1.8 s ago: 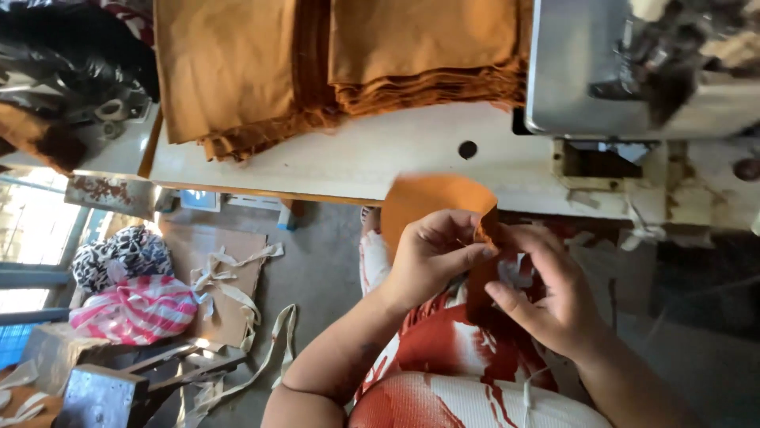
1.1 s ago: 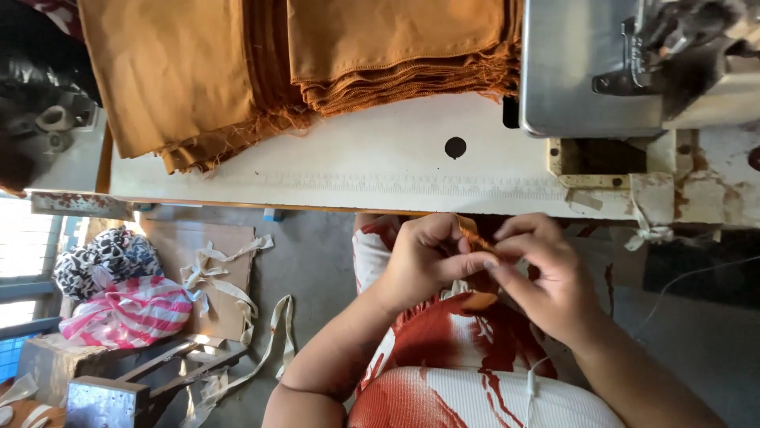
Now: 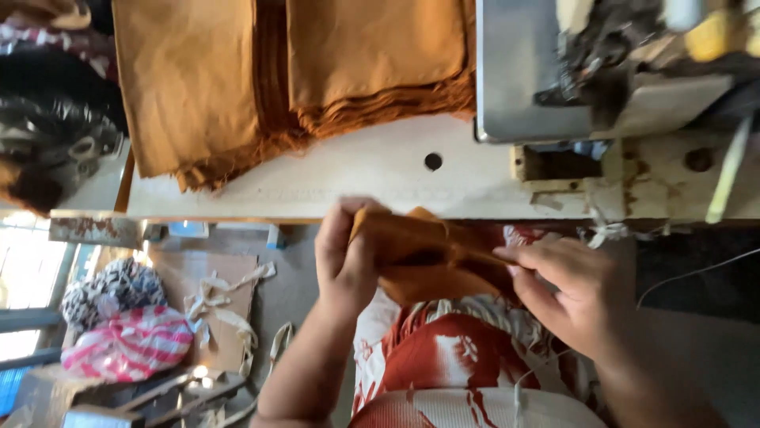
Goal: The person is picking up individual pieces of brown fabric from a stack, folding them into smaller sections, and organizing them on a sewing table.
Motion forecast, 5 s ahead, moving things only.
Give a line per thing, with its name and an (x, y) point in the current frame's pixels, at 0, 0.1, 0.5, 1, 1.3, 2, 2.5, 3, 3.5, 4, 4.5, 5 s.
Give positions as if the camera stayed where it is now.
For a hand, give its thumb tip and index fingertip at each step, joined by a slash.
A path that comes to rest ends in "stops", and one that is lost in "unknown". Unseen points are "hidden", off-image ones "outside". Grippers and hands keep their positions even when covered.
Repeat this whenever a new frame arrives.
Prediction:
brown fabric piece: (430, 256) (458, 221) (522, 142) (525, 135) (522, 104) (507, 107) (511, 195) (506, 187) (513, 194) (515, 168) (486, 116) (499, 68)
left hand: (364, 208)/(381, 208) (427, 153)/(425, 146) (550, 36)/(528, 31) (551, 28)/(522, 21) outside (473, 95)/(466, 99) (434, 119)/(454, 126) (449, 188)/(470, 181) (447, 213)/(481, 197) (427, 162)/(431, 164) (388, 105)/(390, 115) (425, 36)/(395, 63)
right hand: (517, 262)/(504, 246) (528, 258)/(518, 246) (587, 193)/(576, 177) (577, 195)/(580, 179) (586, 158)/(589, 149) (596, 153)/(573, 123) (540, 313)/(575, 325) (544, 304)/(577, 318) (555, 298)/(580, 312) (560, 291)/(555, 287) (562, 221)/(549, 219) (577, 194)/(574, 193)

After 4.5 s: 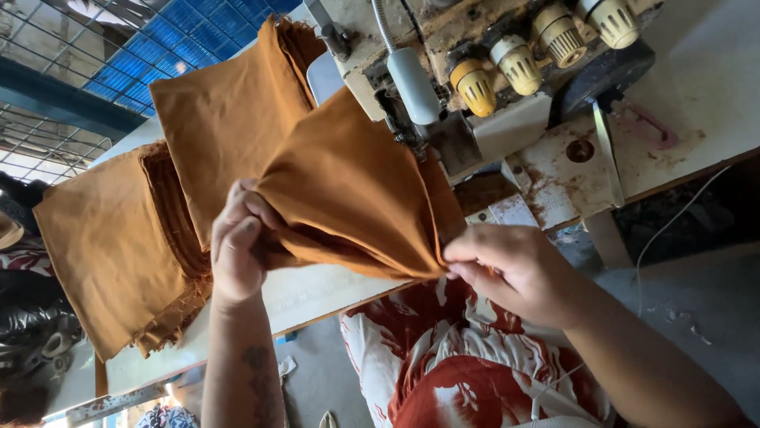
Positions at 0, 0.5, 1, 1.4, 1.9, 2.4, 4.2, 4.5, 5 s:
brown fabric piece: (350, 196) (326, 164) (328, 173) (303, 141) (339, 247) (479, 249) hidden (214, 138) (232, 144)
left hand: (264, 220)/(271, 227) (251, 164)/(236, 197) (413, 227)/(429, 207) (368, 169)/(387, 148) (442, 284)/(402, 221) (457, 258)/(434, 271) outside (180, 245)/(182, 238) (174, 290)/(165, 283)
right hand: (460, 263)/(446, 268) (455, 238)/(449, 240) (452, 250)/(448, 243) (452, 230)/(443, 216) (462, 242)/(428, 192) (530, 168)/(510, 186) outside/(219, 4) (312, 150)/(303, 149) (321, 181)/(310, 158)

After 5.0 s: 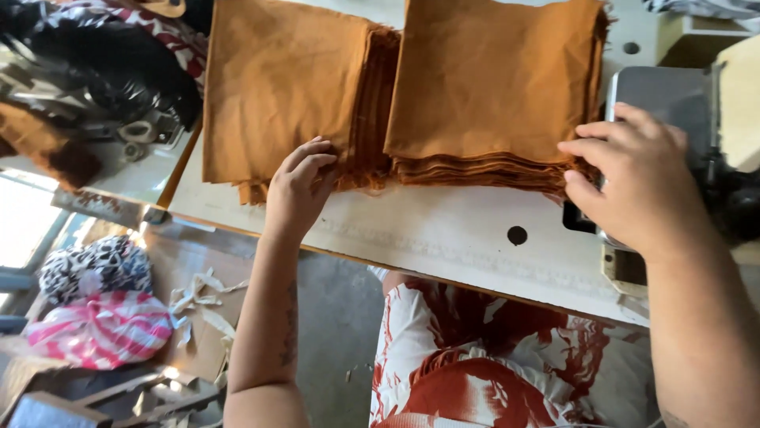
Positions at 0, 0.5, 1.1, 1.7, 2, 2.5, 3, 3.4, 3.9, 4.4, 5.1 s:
brown fabric piece: (283, 89) (286, 87) (541, 384) (556, 412) (535, 363) (574, 265) (572, 245) (573, 226) (565, 221) (567, 258) (582, 308)
left hand: (333, 169)/(333, 158) (319, 162)/(331, 157) (559, 330)/(552, 322) (563, 407)/(545, 377) (480, 355)/(504, 327) (672, 184)/(646, 174) (664, 166)/(658, 149) (672, 127)/(665, 106) (620, 211)/(682, 187) (621, 222)/(608, 194) (521, 239)/(540, 243)
right hand: (567, 173)/(561, 146) (573, 174)/(567, 147) (561, 338)/(554, 331) (606, 388)/(591, 374) (657, 386)/(648, 367) (687, 304)/(694, 289) (694, 300)/(694, 290) (717, 290)/(706, 277) (666, 319)/(658, 307) (621, 380)/(619, 331) outside

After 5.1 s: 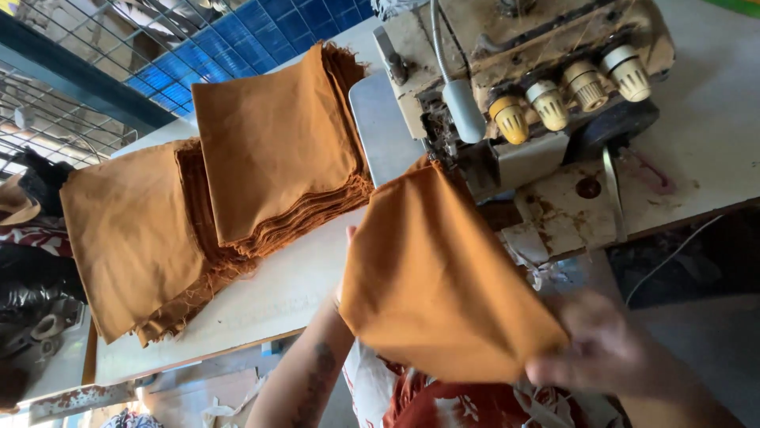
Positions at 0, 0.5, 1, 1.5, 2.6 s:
brown fabric piece: (439, 279) (421, 278) (412, 255) (396, 250) (397, 176)
left hand: (346, 255)/(381, 244) (359, 257)/(371, 267) (329, 227)/(373, 238) (250, 213)/(303, 225) (462, 226)/(428, 183)
right hand: (526, 354)/(521, 353) (491, 383)/(524, 388) (476, 357)/(496, 360) (467, 355)/(490, 354) (455, 276)/(456, 267)

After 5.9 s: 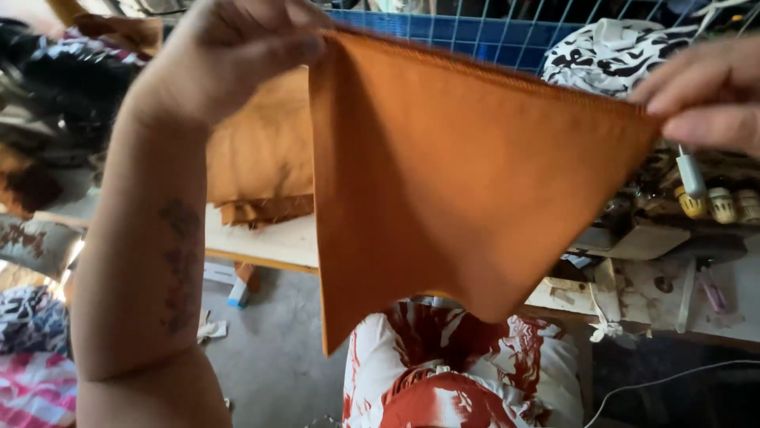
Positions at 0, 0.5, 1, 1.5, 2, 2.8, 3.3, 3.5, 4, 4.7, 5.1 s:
brown fabric piece: (457, 172) (473, 74) (443, 64) (443, 117) (453, 133) stops
brown fabric piece: (259, 149) (259, 149) (259, 149) (259, 149) (259, 149) (272, 119) (381, 235) (442, 296) (472, 324) (486, 349) (499, 359)
left hand: (326, 58)/(328, 57) (349, 24)/(356, 16) (352, 76)/(362, 78) (370, 170)/(377, 165) (325, 181)/(327, 177) (304, 168)/(305, 166) (465, 270)/(451, 247) (500, 291)/(485, 272) (515, 321)/(490, 312) (456, 271)/(454, 268) (475, 315)/(487, 308)

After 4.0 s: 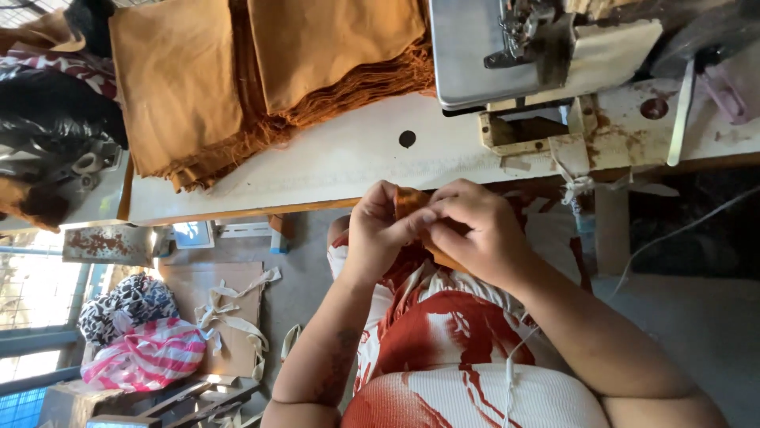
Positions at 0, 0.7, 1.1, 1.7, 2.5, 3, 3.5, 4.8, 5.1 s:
brown fabric piece: (425, 226) (388, 131) (429, 116) (478, 39) outside outside outside outside outside
left hand: (436, 215)/(409, 212) (347, 181)/(345, 178) (410, 218)/(418, 208) (492, 5)/(472, 7) outside (421, 16)/outside (537, 199)/(501, 189) (397, 120)/(420, 119) (393, 100)/(412, 114)
right hand: (426, 217)/(429, 221) (450, 189)/(444, 174) (461, 173)/(448, 166) (536, 129)/(540, 113) (522, 108)/(512, 86) (517, 98)/(513, 72) (512, 193)/(511, 173) (515, 250)/(501, 250) (519, 254)/(516, 251)

